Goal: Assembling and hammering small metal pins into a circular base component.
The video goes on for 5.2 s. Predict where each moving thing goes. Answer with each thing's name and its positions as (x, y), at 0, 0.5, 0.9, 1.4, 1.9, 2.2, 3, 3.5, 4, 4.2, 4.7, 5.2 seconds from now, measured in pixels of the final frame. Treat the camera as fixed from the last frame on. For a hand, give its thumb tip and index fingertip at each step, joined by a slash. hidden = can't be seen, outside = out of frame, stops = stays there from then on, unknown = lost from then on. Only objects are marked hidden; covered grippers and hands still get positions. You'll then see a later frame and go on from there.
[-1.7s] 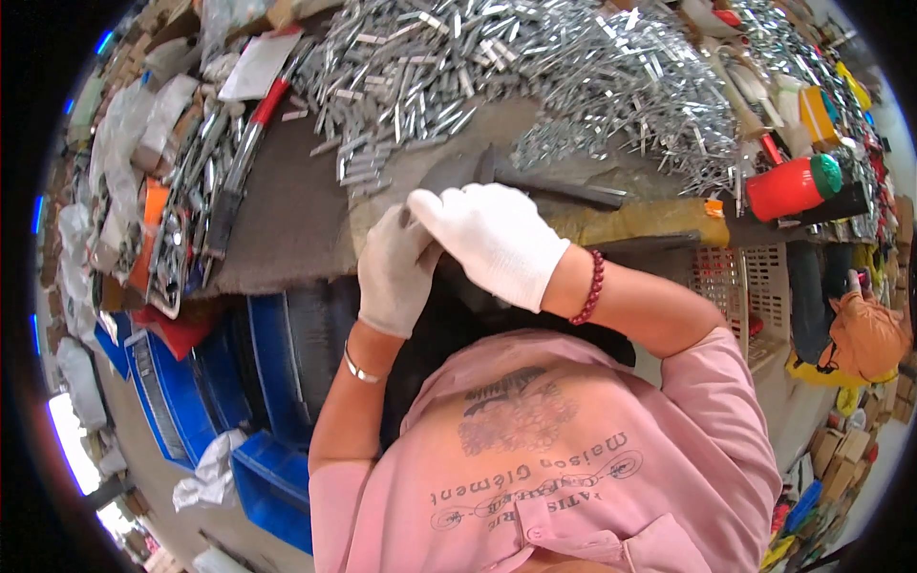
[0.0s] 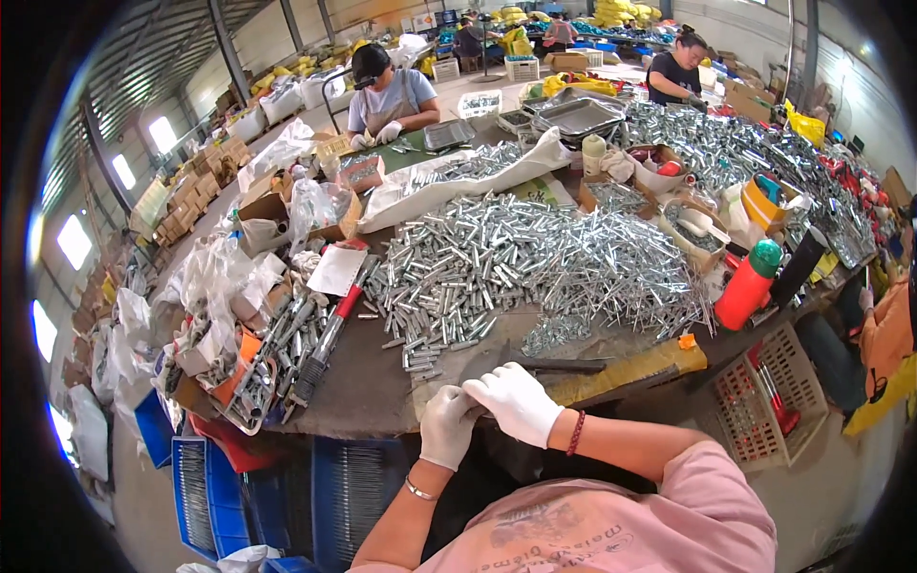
thin metal rod: hidden hidden hidden hidden (499, 405) (514, 402) (522, 400) (523, 394) (502, 408) stops
right hand: (487, 402)/(474, 388) (490, 412)/(469, 394) (491, 397)/(471, 378) (503, 395)/(503, 393) (502, 393)/(500, 389) (506, 378)/(504, 375) (592, 362)/(588, 355) (610, 334)/(605, 328) (567, 354)/(566, 354) (549, 363)/(548, 357) (522, 401)/(524, 399) (519, 398)/(520, 394)

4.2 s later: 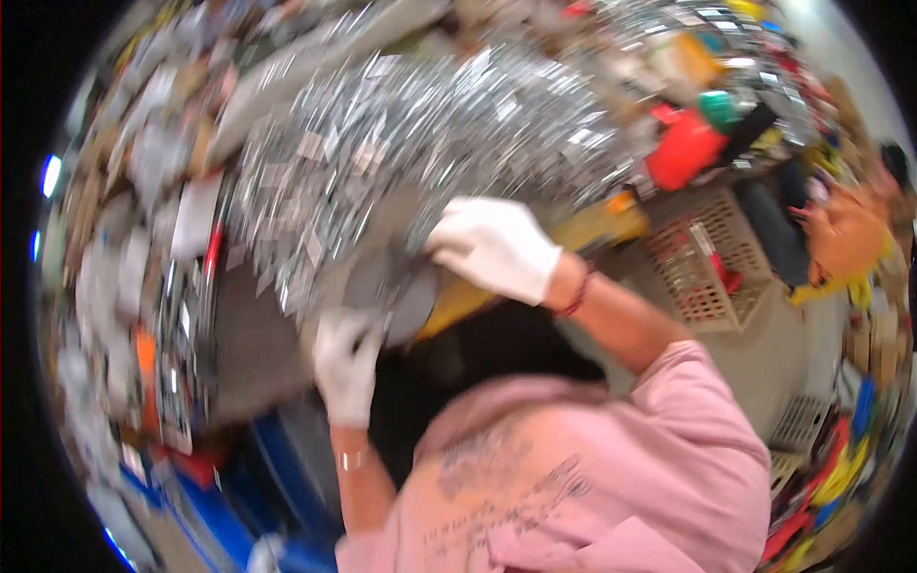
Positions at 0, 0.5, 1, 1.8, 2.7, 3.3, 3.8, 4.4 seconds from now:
thin metal rod: (407, 320) (408, 319) (406, 317) (421, 313) stops
right hand: (446, 256)/(444, 249) (426, 310)/(427, 307) (421, 306)/(421, 301) (540, 213)/(536, 205) (556, 205)/(553, 200) (491, 214)/(489, 211) (481, 214)/(483, 211) (483, 206)/(482, 201)

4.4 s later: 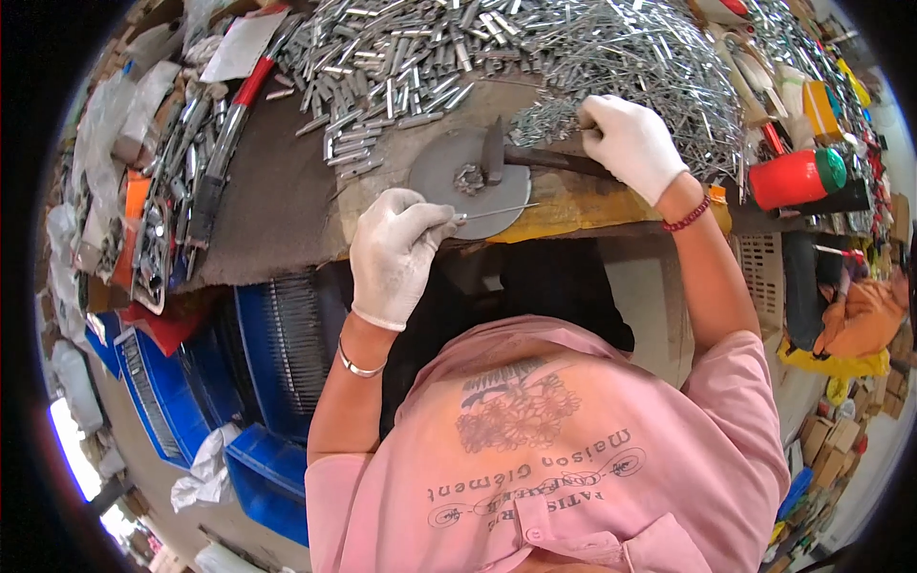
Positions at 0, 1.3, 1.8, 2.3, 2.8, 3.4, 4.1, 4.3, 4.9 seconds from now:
hammer with dark handle: (542, 158) (542, 158) (542, 158) (542, 158) (542, 158) (478, 208) (519, 159) stops
short metal cylinder: (460, 218) (459, 220) (460, 211) (460, 216) (458, 221) (458, 221) (458, 220) (456, 216) (304, 324)
thin metal rod: (499, 211) (500, 212) (494, 214) (489, 216) (484, 217) (484, 232) (484, 248) (482, 255) (345, 336)
left hand: (449, 226)/(445, 217) (454, 228)/(447, 218) (454, 228)/(448, 217) (452, 225)/(450, 213) (448, 229)/(443, 218) (450, 229)/(446, 215) (444, 232)/(444, 209) (451, 244)/(432, 206) (318, 332)/(302, 322)
right hand: (593, 129)/(594, 123) (588, 137)/(589, 135) (480, 191)/(454, 175) (481, 204)/(445, 170) (511, 202)/(486, 169) (543, 231)/(497, 205) (507, 265)/(505, 250) (500, 283)/(490, 269) (540, 198)/(522, 159)

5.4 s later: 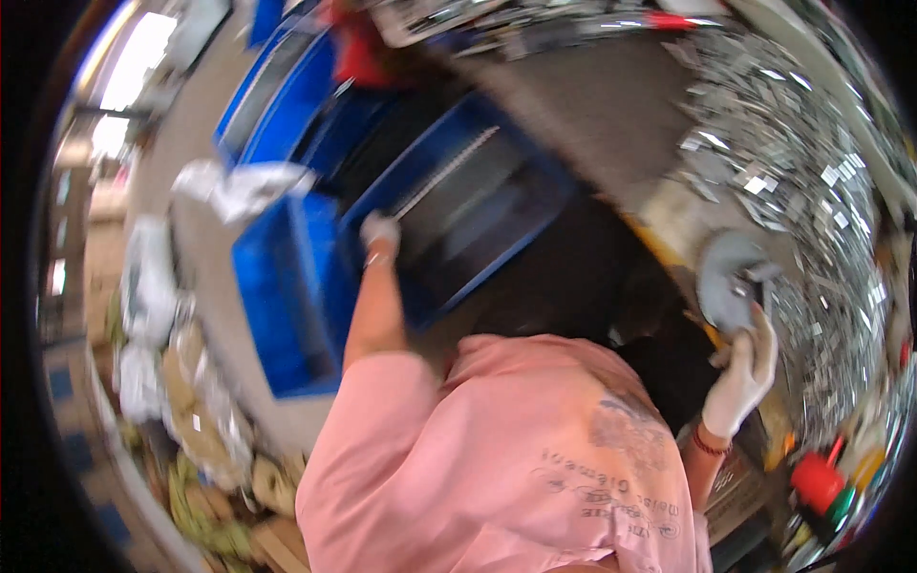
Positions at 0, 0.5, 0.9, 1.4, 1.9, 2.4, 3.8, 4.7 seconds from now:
short metal cylinder: hidden hidden (679, 173) (706, 272) (700, 276) (698, 283) stops
thin metal rod: (785, 376) (785, 376) (781, 366) (726, 316) (715, 296) (711, 296) (726, 314) (727, 314)
left hand: (412, 218)/(407, 214) (526, 122)/(523, 115) (675, 177)/(677, 168) (706, 277)/(712, 260) (688, 277)/(699, 267) (689, 282)/(697, 276) stops
right hand: (740, 340)/(751, 312) (711, 332)/(716, 316) (780, 374)/(782, 373) (725, 330)/(730, 326) (723, 311)/(724, 307) (720, 312)/(719, 304) (773, 309)/(776, 304) (787, 329)/(784, 316)

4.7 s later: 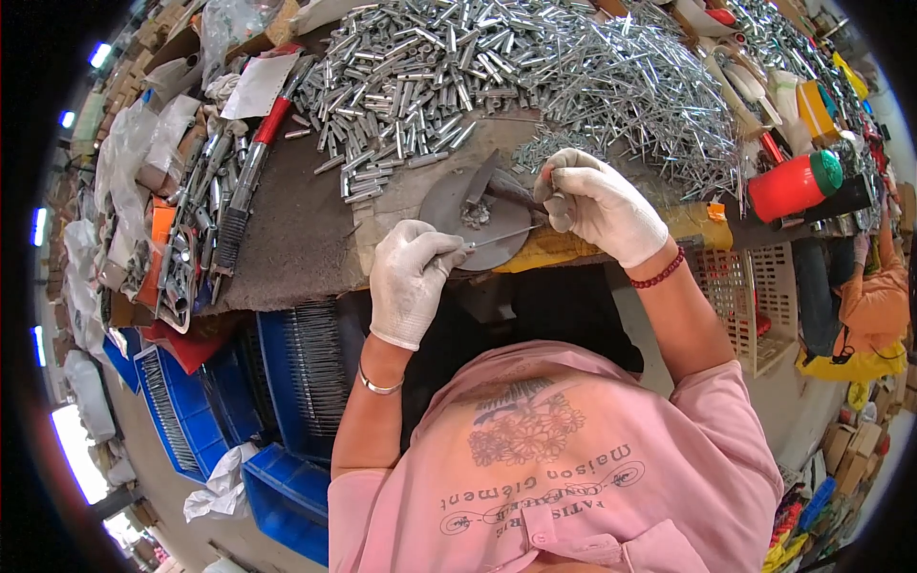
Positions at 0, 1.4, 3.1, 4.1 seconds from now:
short metal cylinder: (467, 248) (470, 244) (463, 244) (323, 421)
thin metal rod: (507, 235) hidden (493, 280) (350, 426)
left hand: (462, 255)/(454, 249) (466, 254)/(460, 245) (451, 268)/(443, 246) (329, 420)/(325, 417)
right hand: (560, 174)/(545, 172) (488, 229)/(449, 200) (513, 298)/(506, 285) (523, 235)/(501, 206)

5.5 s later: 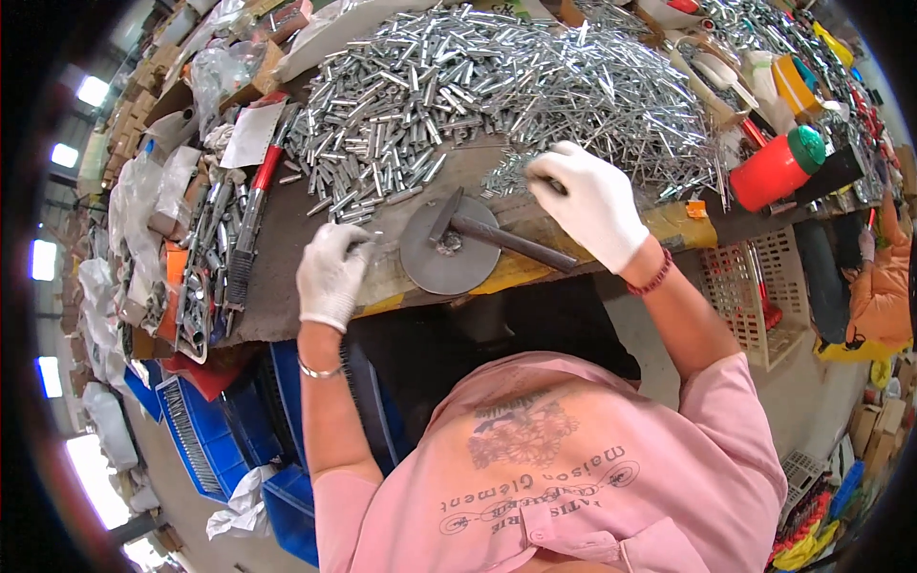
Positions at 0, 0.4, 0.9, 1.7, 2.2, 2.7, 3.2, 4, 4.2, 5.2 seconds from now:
hammer with dark handle: (496, 236) (496, 236) (496, 236) (496, 236) (496, 236) (496, 236) (494, 230) (491, 220) (475, 245) (481, 228)
short metal cylinder: (367, 236) (439, 264) (442, 268) (440, 272) (441, 278) (444, 275) (447, 274) (446, 272) (444, 273) (441, 277)
left hand: (373, 245)/(368, 240) (433, 271)/(427, 266) (438, 278)/(432, 269) (433, 280)/(430, 272) (432, 285)/(429, 278) (435, 285)/(432, 278) (438, 283)/(433, 275) (440, 284)/(433, 277) (438, 284)/(432, 273) (432, 290)/(428, 275)
right hand: (533, 184)/(533, 176) (479, 150)/(479, 147) (491, 263)/(487, 260) (478, 263)/(474, 260) (507, 196)/(500, 190) (513, 180)/(509, 176) (463, 259)/(430, 240) (523, 238)/(500, 212) (525, 271)/(486, 249) (497, 277)/(497, 263)

